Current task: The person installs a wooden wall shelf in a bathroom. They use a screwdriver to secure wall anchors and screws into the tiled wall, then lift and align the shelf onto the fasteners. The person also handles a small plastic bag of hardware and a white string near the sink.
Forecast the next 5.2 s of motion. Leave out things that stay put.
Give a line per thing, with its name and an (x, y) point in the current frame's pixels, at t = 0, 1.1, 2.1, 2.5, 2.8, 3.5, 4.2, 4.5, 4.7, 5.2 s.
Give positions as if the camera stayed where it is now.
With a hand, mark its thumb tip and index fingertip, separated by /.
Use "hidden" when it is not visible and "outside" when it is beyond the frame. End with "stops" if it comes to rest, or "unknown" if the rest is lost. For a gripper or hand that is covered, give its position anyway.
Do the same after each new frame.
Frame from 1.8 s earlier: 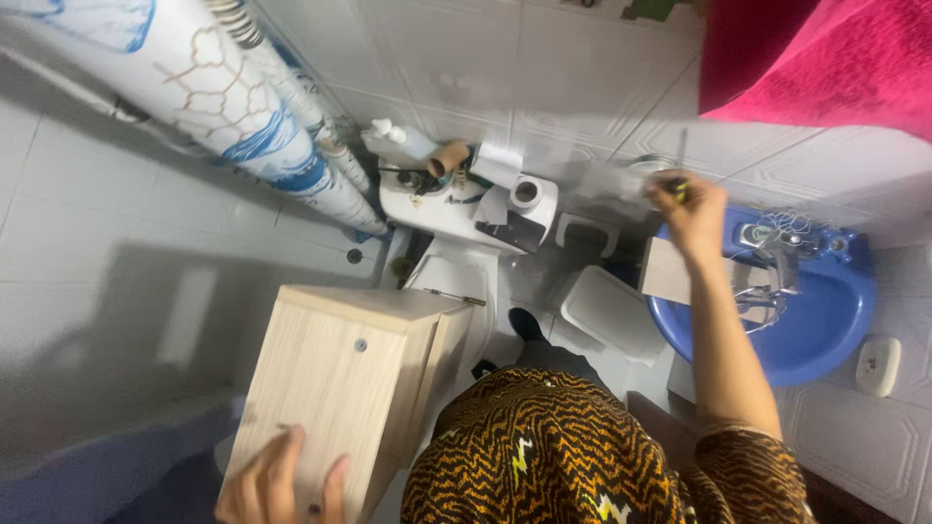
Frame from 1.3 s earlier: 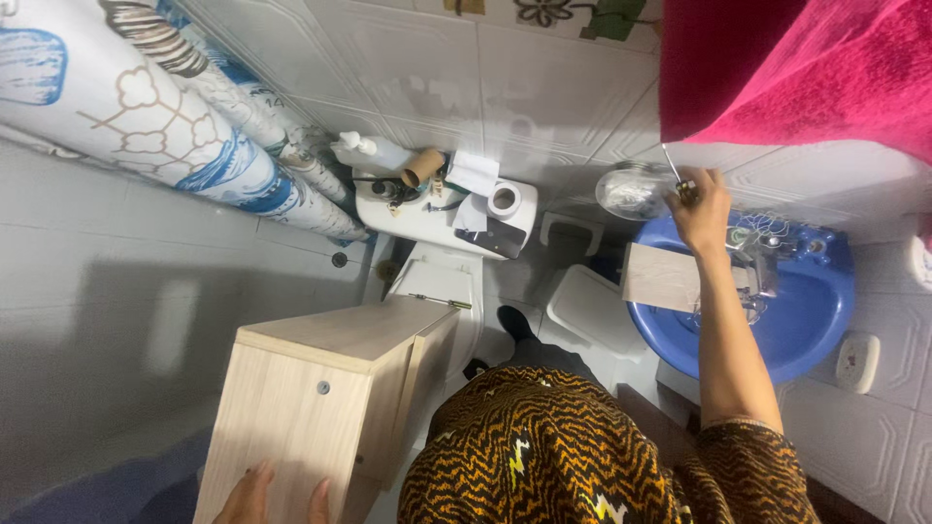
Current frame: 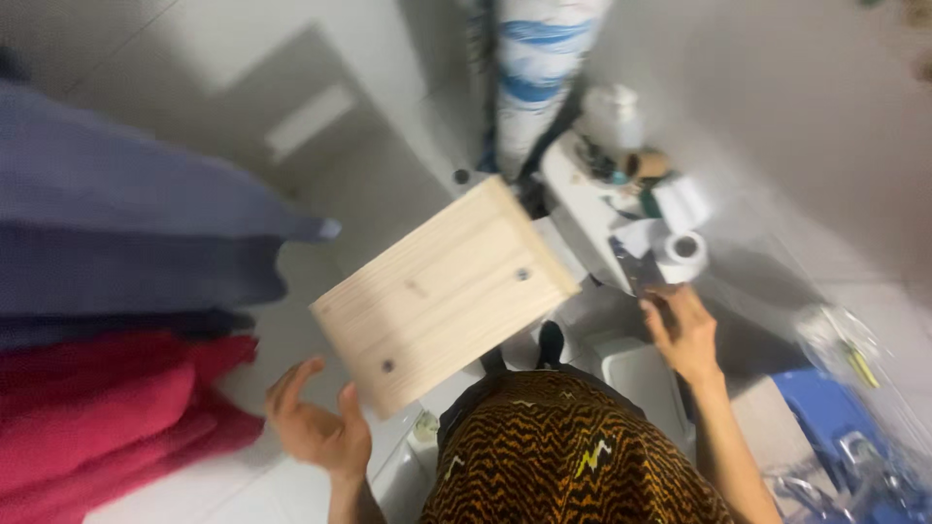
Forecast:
light wooden wall cabinet: (444, 294) (444, 294) (444, 294) (444, 294) (457, 282) (466, 274) (470, 274) (430, 262) (422, 245) (393, 272)
left hand: (353, 375)/(314, 365) (373, 339)/(347, 310) (365, 321)/(351, 292) (364, 311)/(340, 294) (312, 341)/(290, 323) (434, 359)/(409, 351) (429, 355)/(425, 351) (409, 364)/(401, 358) (430, 351)/(422, 353) (467, 347)/(473, 348)
right hand: (647, 306)/(654, 292) (510, 323)/(511, 303) (804, 344)/(822, 343) (573, 313)/(586, 288) (552, 305)/(561, 277) (552, 292)/(555, 273) (553, 284)/(548, 272) (525, 257)/(533, 256) (511, 222)/(521, 218) (433, 210)/(451, 199)

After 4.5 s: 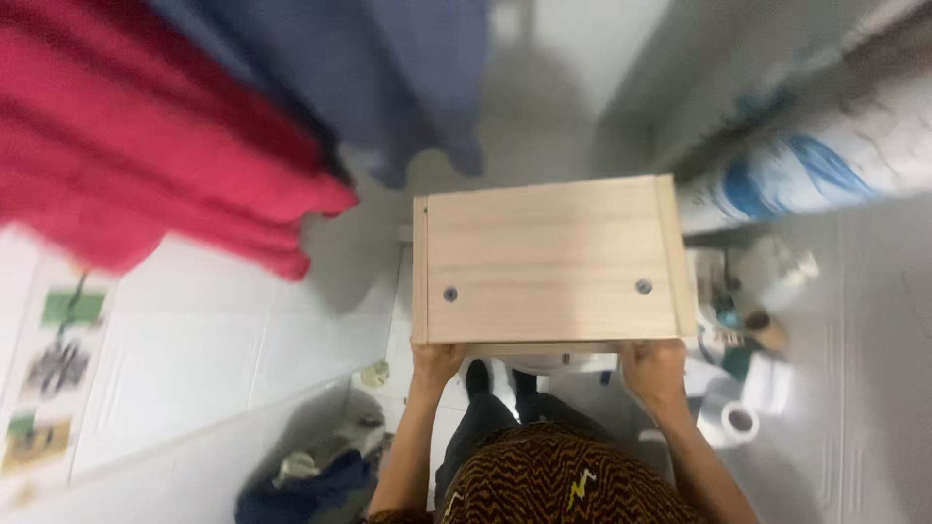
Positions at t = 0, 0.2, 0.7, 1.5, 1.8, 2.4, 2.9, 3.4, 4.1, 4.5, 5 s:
light wooden wall cabinet: (550, 265) (558, 247) (504, 246) (383, 316) (304, 339) (246, 342) (257, 355) (265, 352) (271, 347) (266, 347) (257, 349)
left hand: (459, 329)/(458, 319) (482, 332)/(475, 328) (508, 353)/(512, 358) (416, 437)/(429, 446) (280, 483)/(299, 501) (222, 495)/(224, 504) (254, 493)/outside (275, 493)/(261, 480) (388, 426)/(337, 491) (392, 430)/(361, 479) (391, 421)/(359, 473)
right hand: (622, 324)/(627, 329) (640, 289)/(649, 293) (575, 224)/(594, 228) (451, 244)/(462, 232) (329, 236)/(345, 224) (266, 254)/(305, 239) (304, 266)/(304, 241) (331, 261)/(324, 249) (393, 312)/(366, 275) (392, 323)/(370, 273) (388, 330)/(368, 277)

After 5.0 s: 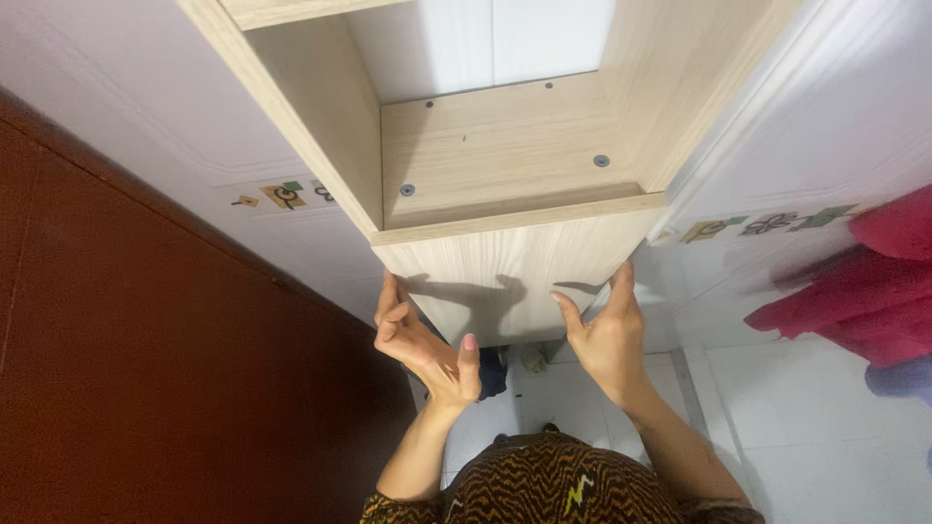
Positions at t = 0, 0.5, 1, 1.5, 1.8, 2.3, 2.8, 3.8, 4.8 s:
light wooden wall cabinet: (507, 160) (505, 155) (499, 140) (495, 138) (493, 135) (510, 119) (515, 123) (522, 151) (522, 242)
left hand: (467, 327)/(404, 307) (450, 276)/(393, 244) (441, 288)/(388, 259) (442, 284)/(391, 257) (441, 290)/(386, 261) (440, 300)/(388, 271) (442, 295)/(391, 265) (371, 99)/(321, 68) (365, 103)/(323, 92)
right hand: (555, 296)/(617, 253) (569, 270)/(614, 233) (574, 275)/(620, 243) (572, 273)/(619, 244) (575, 271)/(619, 245) (575, 283)/(610, 259) (580, 283)/(609, 256) (381, 273)/(402, 219) outside/(638, 496)

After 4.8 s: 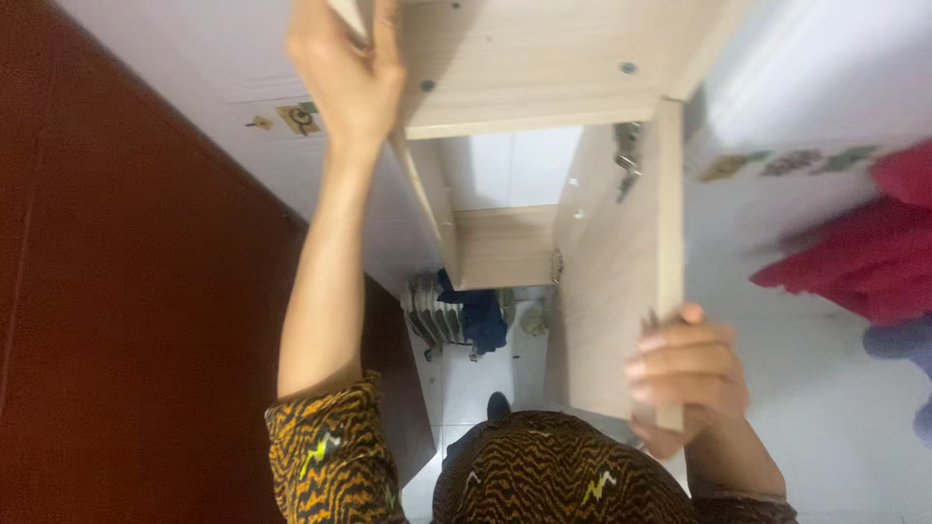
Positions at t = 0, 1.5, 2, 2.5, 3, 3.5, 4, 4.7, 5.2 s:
light wooden wall cabinet: (546, 138) (532, 109) (540, 87) (539, 67) (536, 70) (531, 71) (531, 160) stops
left hand: outside (385, 254)/(408, 226) (452, 249)/(423, 210) (442, 238)/(407, 209) (448, 237)/(420, 214) (445, 232)/(428, 215) (427, 242)/(399, 214) (592, 359)/(603, 337) (650, 470)/(682, 454)
right hand: (635, 422)/(641, 391) (445, 299)/(459, 263) (400, 187)/(418, 139) (398, 159)/(415, 111) (401, 156)/(414, 113) (399, 155)/(409, 110) (434, 221)/(447, 184) (625, 421)/(663, 406) outside

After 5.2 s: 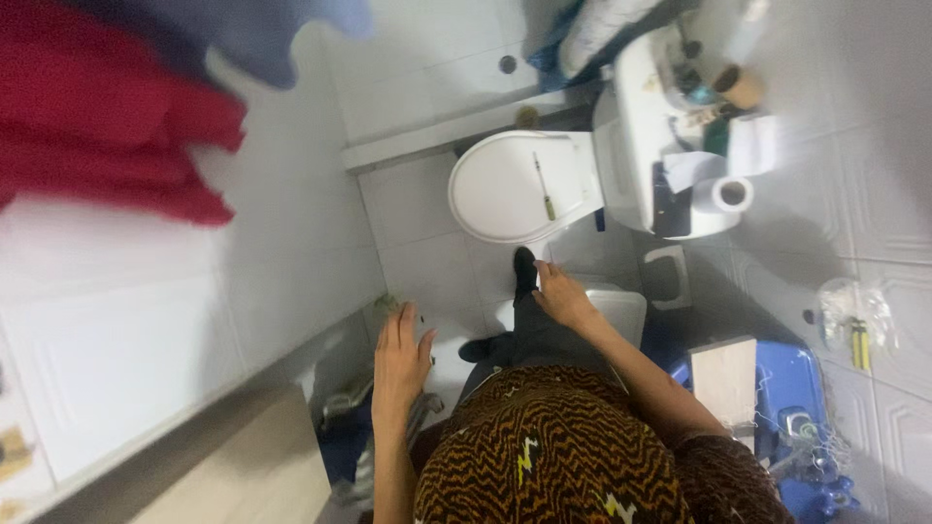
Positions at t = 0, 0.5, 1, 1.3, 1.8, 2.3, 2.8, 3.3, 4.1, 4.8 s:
white string: hidden hidden hidden (834, 449) (834, 449) (839, 453) (700, 410) (697, 346) (743, 362) (740, 334)
chrome towel ring: hidden hidden (717, 447) (717, 447) (717, 447) (717, 447) (717, 447) (717, 447) (714, 445) (708, 482)
left hand: (433, 332)/(411, 305) (516, 251)/(507, 216) (572, 219)/(585, 185) (569, 220)/(595, 195) (621, 277)/(652, 256) (662, 303)/(693, 284) (672, 338)/(723, 331) (674, 368)/(674, 357) (698, 412)/(709, 404) (706, 354)/(716, 345)
right hand: (535, 292)/(540, 261) (598, 252)/(607, 222) (616, 290)/(635, 278) (643, 332)/(672, 337) (730, 391)/(746, 390) outside/(880, 516) (677, 386)/(686, 376) (678, 422)/(698, 420) (721, 441)/(731, 453) (720, 513)/(719, 512)

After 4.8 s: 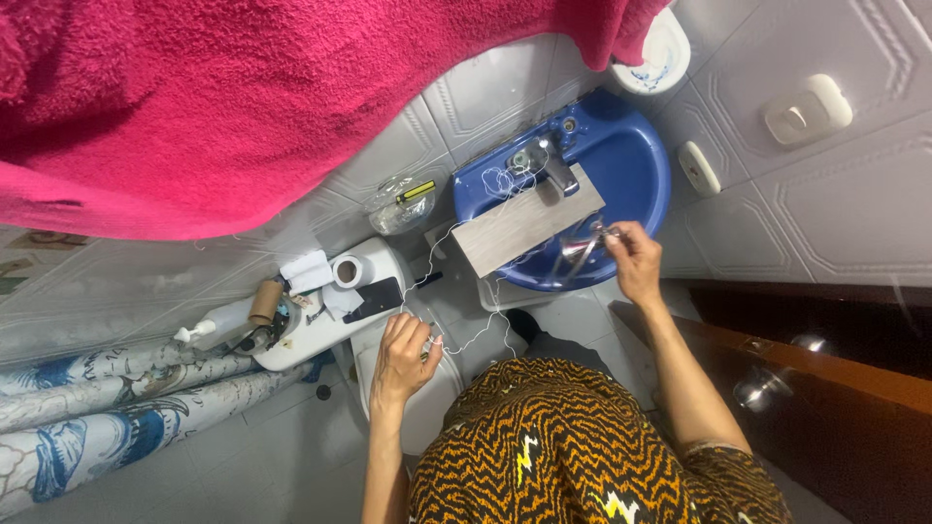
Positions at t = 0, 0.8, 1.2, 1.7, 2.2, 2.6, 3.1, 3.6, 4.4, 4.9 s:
white string: (434, 274) (447, 281) (439, 295) (419, 306) (422, 304) (428, 298) (428, 308) (423, 311) (438, 307) (449, 301)
chrome towel ring: (582, 250) (634, 257) (629, 273) (596, 241) (558, 211) (563, 212) (549, 226) (548, 223) (565, 209) (565, 209)
left hand: (439, 338)/(428, 335) (413, 381)/(408, 377) (377, 458)/(376, 436) (354, 446)/(353, 438) (375, 422)/(374, 418) (388, 408)/(383, 405) (391, 404)/(385, 403) (392, 411)/(384, 410) (397, 409)/(391, 409) (420, 394)/(411, 394)
right hand: (608, 236)/(609, 233) (673, 234)/(661, 226) (668, 250)/(647, 245) (613, 232)/(607, 227) (578, 211)/(586, 207) (571, 217)/(580, 208) (555, 220)/(563, 216) (549, 216)/(558, 200) (538, 153)/(545, 152) (532, 142)/(540, 144)

